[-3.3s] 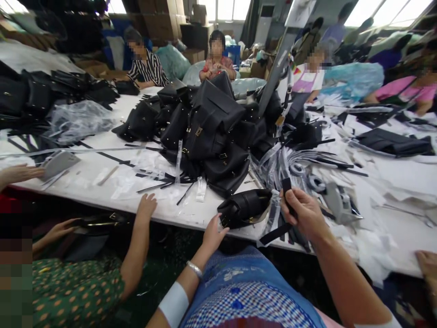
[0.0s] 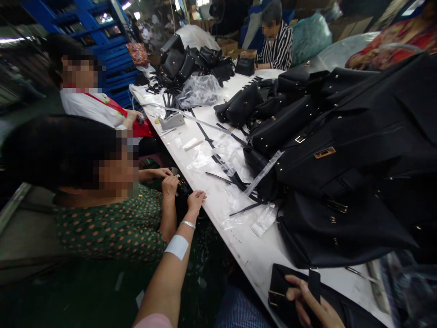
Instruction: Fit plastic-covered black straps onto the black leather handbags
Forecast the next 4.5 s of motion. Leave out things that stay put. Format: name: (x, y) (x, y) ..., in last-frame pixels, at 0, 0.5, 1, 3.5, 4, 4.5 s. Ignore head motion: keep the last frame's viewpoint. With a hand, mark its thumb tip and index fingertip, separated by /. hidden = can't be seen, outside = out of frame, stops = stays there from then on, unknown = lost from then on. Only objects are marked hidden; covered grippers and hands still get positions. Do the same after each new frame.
plastic-covered black strap: (314, 286) (318, 284) (322, 282) hidden hidden (324, 325)
left hand: (205, 191)/(205, 193) (207, 192)/(205, 190) (208, 204)/(209, 203) (205, 192)/(205, 192) (207, 197)/(211, 194) (201, 226)/(202, 228)

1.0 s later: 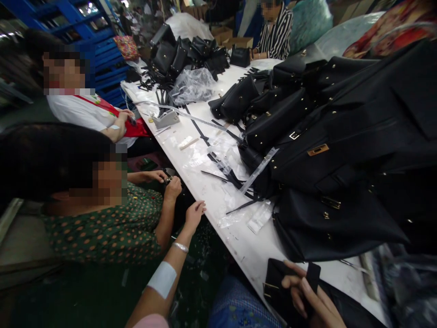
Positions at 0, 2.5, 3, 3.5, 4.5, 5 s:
small black leather handbag: (315, 299) (315, 299) (315, 299) (315, 299) (324, 302) outside
plastic-covered black strap: (313, 278) hidden hidden (314, 317) outside outside
left hand: (204, 203)/(206, 202) (201, 191)/(202, 191) (204, 196)/(207, 192) (198, 224)/(200, 226) (279, 310)/(272, 289) outside

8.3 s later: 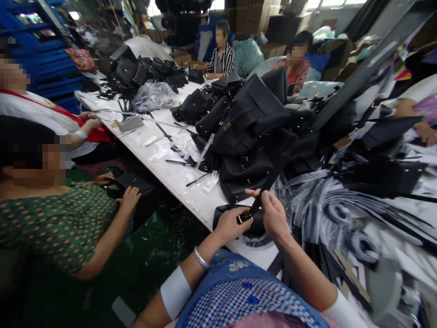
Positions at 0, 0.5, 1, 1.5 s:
small black leather handbag: (240, 221) (242, 220) (242, 220) (249, 223)
plastic-covered black strap: (259, 200) (264, 207) (263, 207) (270, 211)
left hand: (251, 220)/(251, 210) (246, 216)/(249, 205) (242, 208)/(244, 207) (243, 211)/(243, 206)
right hand: (265, 191)/(254, 192) (263, 202)/(258, 200) (258, 204)/(250, 204) (251, 212)/(247, 203)

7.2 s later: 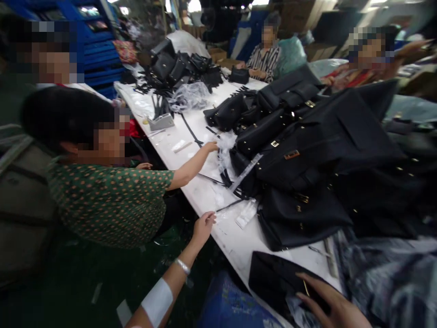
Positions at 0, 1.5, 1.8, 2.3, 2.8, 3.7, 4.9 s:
small black leather handbag: hidden outside outside outside outside (316, 310) (308, 310)
plastic-covered black strap: hidden outside outside outside outside outside (347, 312)
left hand: (213, 214)/(216, 213) (312, 324)/(308, 304) outside outside outside (304, 310)/(304, 292) (299, 312)/(297, 288)

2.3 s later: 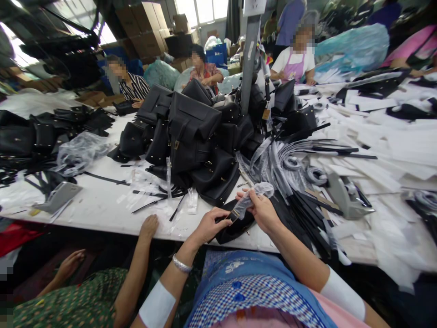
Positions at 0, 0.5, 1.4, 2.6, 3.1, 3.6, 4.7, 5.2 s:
small black leather handbag: (239, 220) (238, 218) (231, 216) (228, 220) (225, 222) (228, 220) (226, 219) (229, 221)
plastic-covered black strap: (251, 198) (255, 195) (256, 193) (235, 203) (234, 212) (237, 206) (234, 215) (236, 217)
left hand: (232, 221)/(234, 216) (232, 213)/(236, 216) (225, 222)/(225, 214) (225, 226)/(223, 215) (224, 222)/(222, 210) (227, 220)/(223, 211) (227, 216)/(225, 208) (229, 217)/(227, 207)
right hand: (249, 188)/(243, 190) (261, 184)/(254, 187) (241, 210)/(236, 204) unknown

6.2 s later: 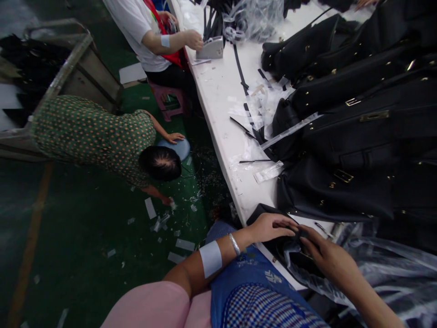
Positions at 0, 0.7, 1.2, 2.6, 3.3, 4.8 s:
small black leather handbag: (290, 242) (284, 235) (298, 246) (328, 287) (319, 274) (310, 256)
plastic-covered black strap: (304, 255) (291, 249) (324, 275) (379, 313) (383, 315) (380, 309)
left hand: (299, 235)/(300, 225) (238, 203)/(241, 198) (292, 239)/(305, 228) (327, 272)/(319, 262) (315, 287)/(319, 275) (330, 282)/(324, 267)
right hand: (305, 239)/(299, 228) (293, 240)/(293, 233) (309, 257)/(312, 238) (353, 291)/(338, 276) (399, 324)/(365, 287) (369, 297)/(346, 268)

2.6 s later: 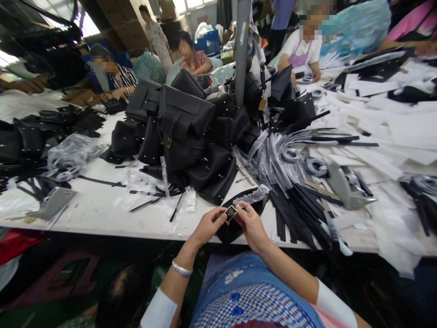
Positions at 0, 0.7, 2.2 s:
small black leather handbag: (239, 217) (228, 221) (219, 219)
plastic-covered black strap: (251, 197) (245, 200) (241, 201)
left hand: (227, 215)/(230, 212) (228, 232)/(232, 219) (230, 219)/(228, 214)
right hand: (238, 206)/(237, 206) (245, 197)/(236, 199) (233, 205)/(229, 202)

